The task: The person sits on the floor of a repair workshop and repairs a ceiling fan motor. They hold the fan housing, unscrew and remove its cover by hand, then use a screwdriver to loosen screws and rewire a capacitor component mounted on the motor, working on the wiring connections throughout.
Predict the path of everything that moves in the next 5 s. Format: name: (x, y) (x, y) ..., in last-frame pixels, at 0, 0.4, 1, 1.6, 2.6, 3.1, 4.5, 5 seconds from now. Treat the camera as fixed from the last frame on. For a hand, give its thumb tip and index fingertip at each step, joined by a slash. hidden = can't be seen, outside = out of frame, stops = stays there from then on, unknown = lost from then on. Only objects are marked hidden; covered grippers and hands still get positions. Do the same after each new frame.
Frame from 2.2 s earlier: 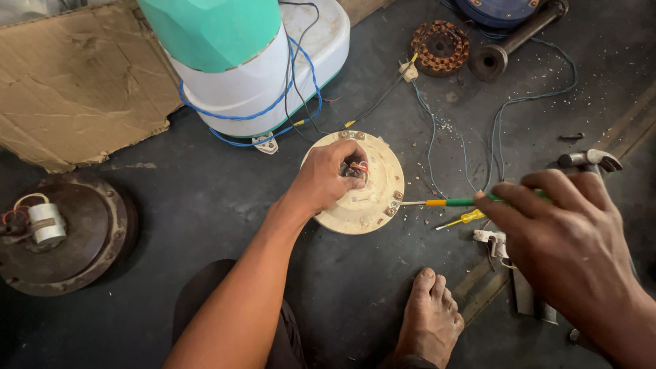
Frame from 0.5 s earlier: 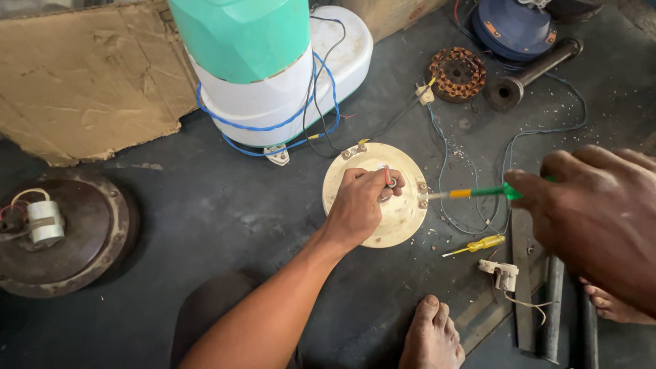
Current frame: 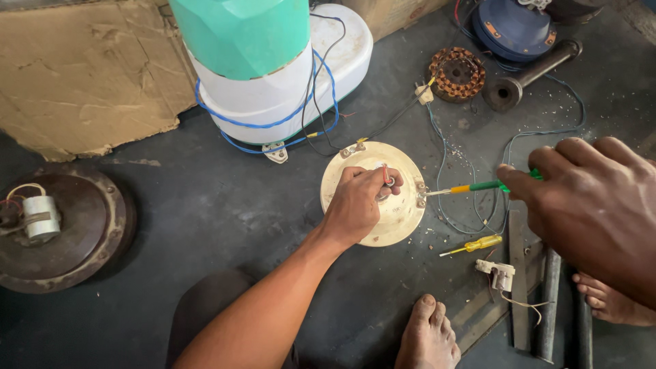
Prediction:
cream ceiling fan motor: (373, 194) (374, 193) (372, 190) (372, 191) (372, 191) (373, 191) (384, 191) (388, 186)
green-handled screwdriver: (492, 184) (485, 183) (468, 182) (480, 180) (468, 180) (462, 184) (469, 179) (459, 251)
left hand: (384, 179)/(399, 183) (386, 180)/(401, 182) (383, 185)/(400, 182) (385, 188)/(402, 185) (406, 199)/(391, 174) (398, 188)/(392, 181) (413, 187)/(404, 180) (413, 183)/(402, 173)
right hand: (529, 201)/(510, 176) (493, 194)/(511, 165) (512, 184)/(512, 162) (487, 195)/(510, 167) (507, 186)/(535, 163) (504, 198)/(487, 170) (505, 179)/(532, 156) (467, 243)/(507, 249)

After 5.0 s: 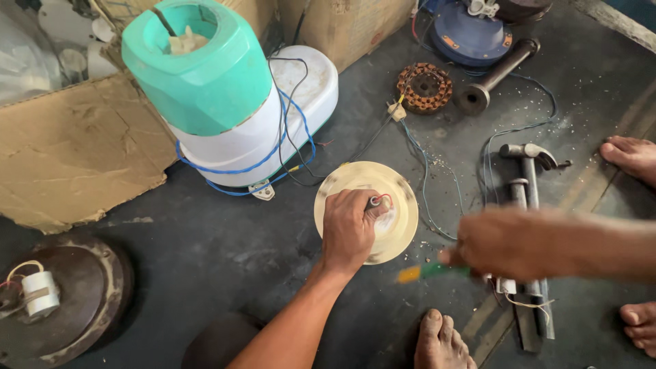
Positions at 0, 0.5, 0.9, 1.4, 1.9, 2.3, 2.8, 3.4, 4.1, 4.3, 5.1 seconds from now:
green-handled screwdriver: (443, 268) (483, 223) (473, 228) (465, 216) (460, 227) (452, 217) (448, 218) (449, 220) (461, 222) (473, 214) (501, 240)
left hand: (389, 206)/(377, 198) (384, 209)/(383, 198) (392, 214)/(377, 204) (384, 214)/(383, 206) (388, 216)/(378, 206) (387, 215)/(373, 185) (340, 200)/(332, 166) (327, 189)/(328, 178) (329, 181)/(323, 192) (327, 184)/(322, 198) (373, 218)/(391, 195)
right hand: (447, 259)/(488, 259) (535, 235)/(496, 208) (513, 243)/(484, 209) (504, 225)/(471, 202) (488, 241)/(491, 221) (492, 225)/(496, 201) (492, 214)/(499, 200) (491, 225)/(502, 202) (500, 230)/(518, 204) (492, 229)/(507, 201) (517, 247)/(532, 222)

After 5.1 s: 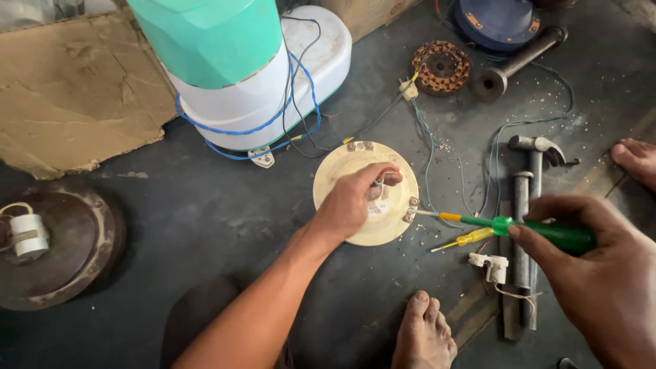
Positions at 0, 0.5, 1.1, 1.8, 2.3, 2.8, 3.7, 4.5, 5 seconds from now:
cream ceiling fan motor: (366, 193) (369, 194) (368, 193) (369, 192) (371, 186) (377, 184) (379, 185) (374, 187) (379, 187)
green-handled screwdriver: (502, 225) (488, 217) (484, 212) (469, 182) (440, 165) (474, 154) (505, 157) (491, 159) (481, 160)
left hand: (374, 193)/(395, 171) (395, 210)/(376, 171) (339, 153)/(331, 151) (343, 145)/(326, 168) (343, 139)/(328, 162) (345, 138)/(332, 161) (351, 138)/(339, 162) stops
right hand: (518, 233)/(537, 210) (491, 223)/(522, 192) (493, 218)/(518, 194) (484, 177)/(519, 208) (499, 142)/(488, 197) (546, 113)/(532, 173) (586, 133)/(579, 172) (502, 139)/(496, 162) (525, 146)/(513, 186)

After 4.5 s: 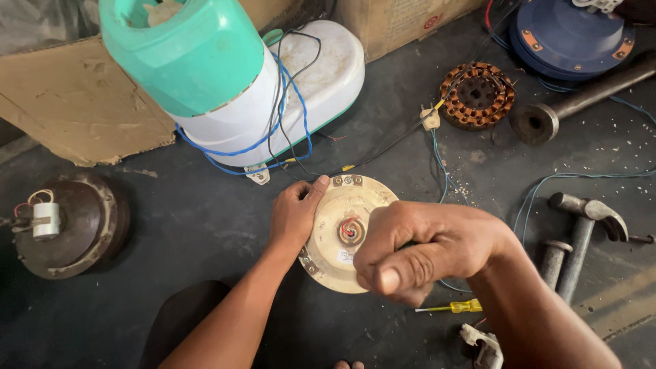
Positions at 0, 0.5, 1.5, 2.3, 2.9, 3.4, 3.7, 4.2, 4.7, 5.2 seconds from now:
green-handled screwdriver: (423, 266) (405, 267) (447, 321) (445, 244) (433, 235) (412, 212) (399, 191) (406, 200) stops
left hand: (327, 178)/(318, 198) (326, 180)/(318, 200) (321, 179)/(320, 183) (321, 181)/(329, 177) stops
right hand: (381, 277)/(414, 280) (448, 274)/(448, 308) outside (590, 270)/(524, 291) (551, 232)/(501, 270) (503, 162)/(473, 201) (410, 109)/(417, 159) (452, 150)/(479, 190) (454, 178)/(479, 199) (452, 161)/(480, 193)

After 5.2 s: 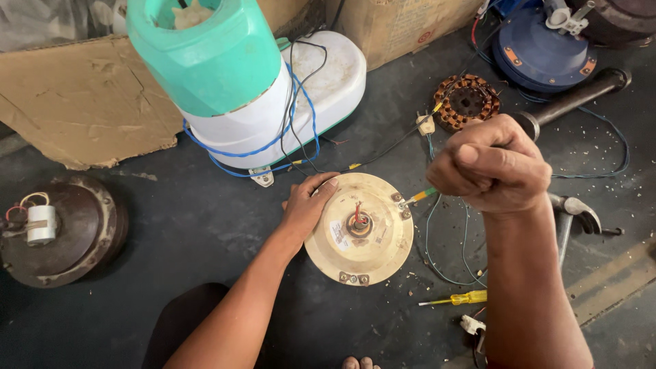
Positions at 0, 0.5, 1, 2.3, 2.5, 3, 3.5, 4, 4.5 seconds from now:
green-handled screwdriver: (430, 192) (434, 192) (426, 197) (429, 184) (440, 189) (451, 285) (444, 297) (488, 235) (461, 217)
right hand: (476, 151)/(496, 181) (489, 152)/(503, 184) (460, 157)/(484, 189) (489, 98)/(476, 162) (532, 105)/(502, 163) (573, 242)/(530, 286) (559, 267)/(517, 314) (640, 233)/(565, 267) (536, 191)/(543, 224)

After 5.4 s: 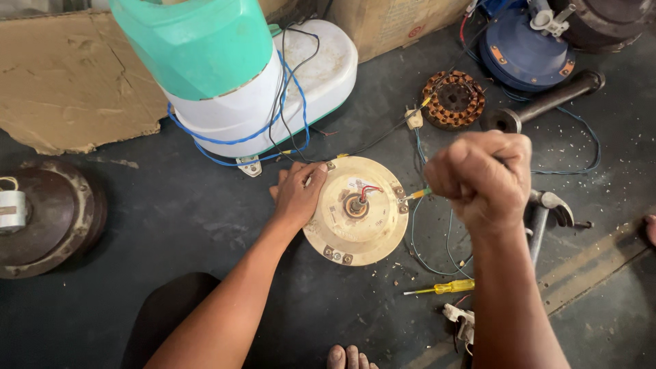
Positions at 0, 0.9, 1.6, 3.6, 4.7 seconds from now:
cream ceiling fan motor: (356, 210) (354, 214) (355, 217) (325, 210) (357, 205)
green-handled screwdriver: (428, 191) (489, 287) (394, 363) hidden hidden
white capacitor with connector and wires: (462, 322) (462, 322) (463, 322) (416, 237) (373, 204)
left hand: (325, 170)/(326, 169) (323, 177)/(322, 162) (370, 214)/(359, 206) (376, 216)/(376, 211) (344, 197)/(358, 190)
right hand: (466, 147)/(477, 191) (625, 297)/(578, 337) (463, 332)/(470, 309) (428, 241)/(441, 220) (368, 223)/(383, 208)

